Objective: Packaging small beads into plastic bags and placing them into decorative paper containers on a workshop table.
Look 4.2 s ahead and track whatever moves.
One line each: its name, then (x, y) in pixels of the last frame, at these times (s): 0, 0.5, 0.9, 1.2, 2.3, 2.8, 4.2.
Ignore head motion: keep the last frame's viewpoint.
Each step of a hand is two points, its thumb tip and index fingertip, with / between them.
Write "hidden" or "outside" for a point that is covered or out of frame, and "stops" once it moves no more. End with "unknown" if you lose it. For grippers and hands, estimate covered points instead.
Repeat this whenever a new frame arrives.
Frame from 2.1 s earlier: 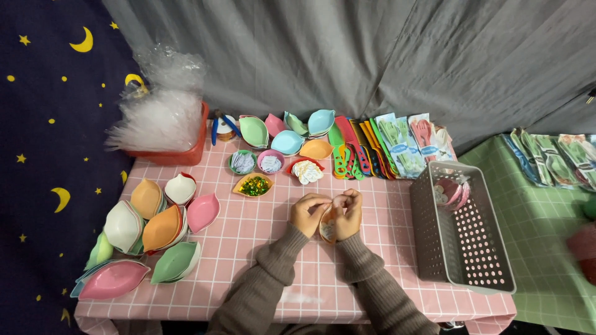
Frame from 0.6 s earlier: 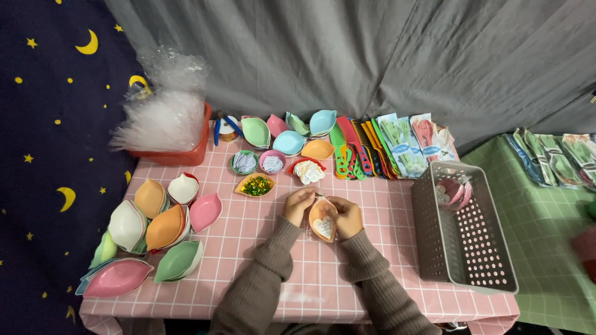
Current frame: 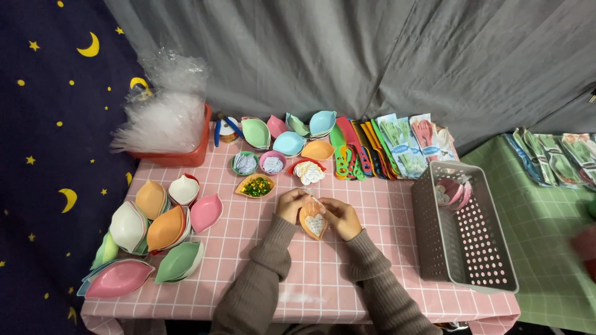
orange leaf dish wrapped in clear bag with heart card: (314, 221) (316, 221) (319, 232) (321, 232) (320, 229) (323, 233) (323, 226)
left hand: (311, 195)/(308, 197) (318, 197)/(316, 195) (330, 207)/(331, 202) (333, 210)/(331, 208) (329, 207)/(326, 206) (332, 207)/(330, 205) (317, 198)/(317, 196)
right hand: (317, 207)/(315, 199) (327, 201)/(323, 199) (328, 200)/(328, 196) (330, 199)/(331, 199) (332, 198)/(331, 200) (337, 197)/(335, 201) (325, 200)/(324, 200)

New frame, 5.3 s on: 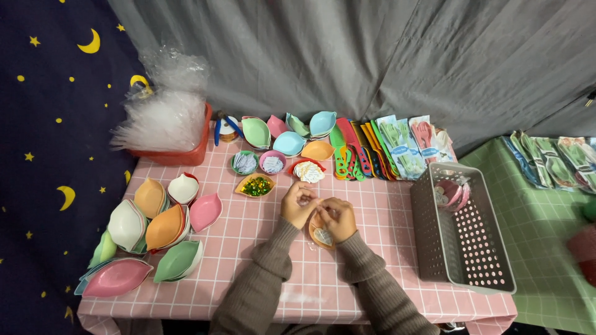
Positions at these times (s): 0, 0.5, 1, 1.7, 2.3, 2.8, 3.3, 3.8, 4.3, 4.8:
left hand: (321, 200)/(313, 187) (323, 204)/(319, 195) (320, 205)/(318, 194) (319, 196)/(316, 193) (319, 198)/(317, 195) (321, 200)/(322, 198) (320, 202)/(325, 200) (319, 206)/(309, 190) (320, 208)/(313, 192) (321, 207)/(317, 193)
right hand: (316, 208)/(317, 208) (325, 199)/(325, 196) (331, 199)/(328, 200) (324, 202)/(329, 194) (324, 203)/(328, 195) (327, 200)/(333, 194) (326, 202)/(332, 195) (320, 205)/(320, 191) (323, 205)/(323, 201) (326, 201)/(326, 196)

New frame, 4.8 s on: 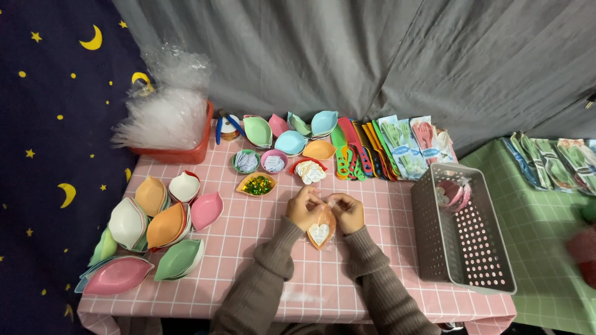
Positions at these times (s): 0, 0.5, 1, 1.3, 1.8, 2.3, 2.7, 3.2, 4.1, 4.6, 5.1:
orange leaf dish wrapped in clear bag with heart card: (320, 229) (321, 227) (321, 231) (321, 229) (328, 229) (326, 229) (325, 231) (327, 226) (324, 212) (358, 220) (484, 194)
left hand: (322, 207)/(319, 192) (322, 201)/(322, 198) (322, 202)/(321, 202) (320, 201)/(317, 201) (325, 201)/(324, 199) (332, 200)/(324, 193) (322, 195)/(319, 200) (326, 199)/(323, 195) (318, 194)/(315, 192) (318, 192)/(318, 189) (321, 203)/(326, 202)
right hand: (327, 201)/(327, 196) (326, 199)/(329, 188) (330, 197)/(334, 188) (323, 202)/(336, 181) (329, 201)/(345, 179) (325, 204)/(346, 176) (320, 209)/(337, 179) (328, 202)/(349, 179) (324, 203)/(327, 198) (372, 213)/(383, 207) (502, 200)/(523, 168)

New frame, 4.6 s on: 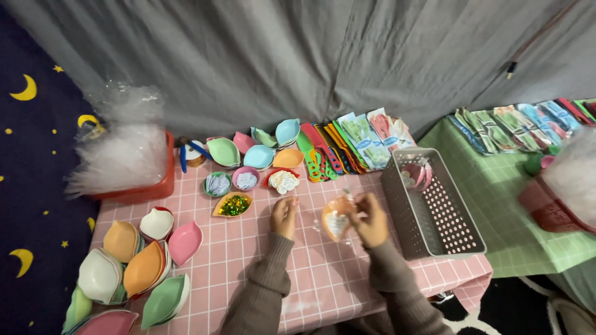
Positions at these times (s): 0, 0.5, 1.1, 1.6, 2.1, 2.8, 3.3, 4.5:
orange leaf dish wrapped in clear bag with heart card: (337, 219) (441, 172) (409, 170) (407, 174) stops
left hand: (295, 200)/(294, 197) (300, 210)/(304, 208) (303, 213)/(304, 209) (303, 212)/(304, 209) (298, 210)/(300, 207) (284, 210)/(283, 207) (245, 195)/(245, 189) (97, 189)/(97, 194)
right hand: (348, 209)/(357, 202) (457, 173)/(468, 142) (408, 188)/(407, 165) (408, 182)/(408, 170) (437, 165)/(435, 154) (298, 224)/(302, 196) (294, 226)/(295, 202) (294, 227)/(295, 204)

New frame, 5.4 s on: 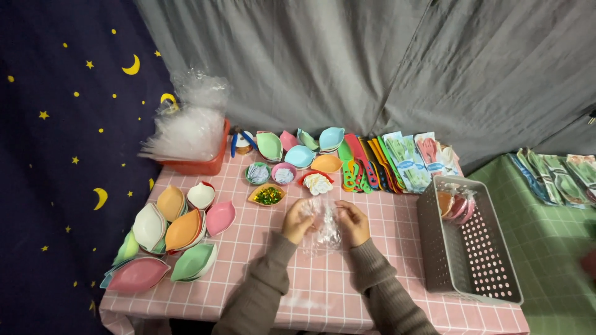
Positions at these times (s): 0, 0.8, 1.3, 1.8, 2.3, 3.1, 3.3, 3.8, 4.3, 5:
clear plastic bag: (323, 225) (332, 248) (330, 252) (321, 241) (320, 241) (321, 247) (321, 248) (323, 247) (337, 255) (343, 247)
pink leaf-shaped dish: (220, 218) (220, 218) (220, 218) (220, 218) (239, 208) (273, 192) (308, 200) (315, 206) (322, 216) (338, 211)
left hand: (313, 216)/(309, 199) (322, 224)/(320, 221) (326, 225)/(315, 228) (301, 210)/(300, 207) (226, 204)/(222, 203) (263, 184)/(261, 180) (298, 190)/(298, 186) (305, 193)/(303, 190) (315, 199)/(318, 204) (312, 194)/(315, 186)
right hand: (340, 210)/(337, 201) (332, 216)/(333, 213) (330, 220)/(334, 224) (331, 220)/(333, 227) (331, 221)/(333, 227) (327, 227)/(331, 230) (327, 230)/(331, 232) (329, 229)/(332, 230) (335, 220)/(337, 220) (346, 207)/(351, 208)

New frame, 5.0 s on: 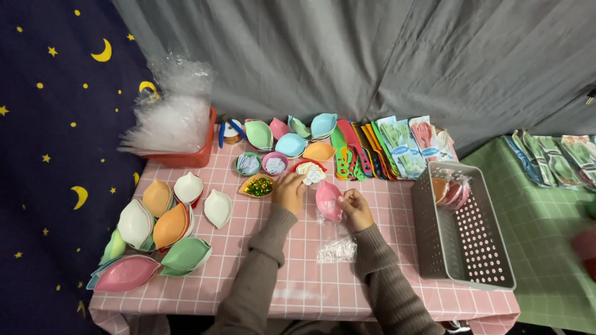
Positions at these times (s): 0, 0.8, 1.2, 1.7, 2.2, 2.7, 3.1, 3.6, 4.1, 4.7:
clear plastic bag: (334, 237) (336, 238) (336, 239) (335, 243) (332, 244) (327, 226) (328, 227) (328, 224) stops
pink leaf-shaped dish: (329, 201) (330, 200) (328, 201) (325, 210) (326, 214) (330, 193) (332, 198) (332, 203) (329, 208) (327, 225)
white heart-shaped card: hidden hidden (304, 173) (317, 191) (325, 202) (329, 197) (329, 203) (330, 207) (328, 210) (326, 225)
left hand: (302, 184)/(305, 176) (307, 178)/(308, 176) (295, 174)/(298, 170) (314, 192)/(315, 182) (323, 198)/(326, 192) (321, 200)/(321, 200) (325, 202)/(324, 192) (325, 201)/(326, 186) (323, 199)/(322, 191) (324, 198)/(320, 194)
right hand: (337, 196)/(342, 197) (339, 195)/(344, 197) (337, 196)/(341, 198) (333, 200)/(337, 200) (329, 204)/(333, 197) (336, 196)/(342, 184) (339, 195)/(343, 186) (343, 193)/(344, 191) (345, 193)/(341, 191) (338, 200)/(339, 197)

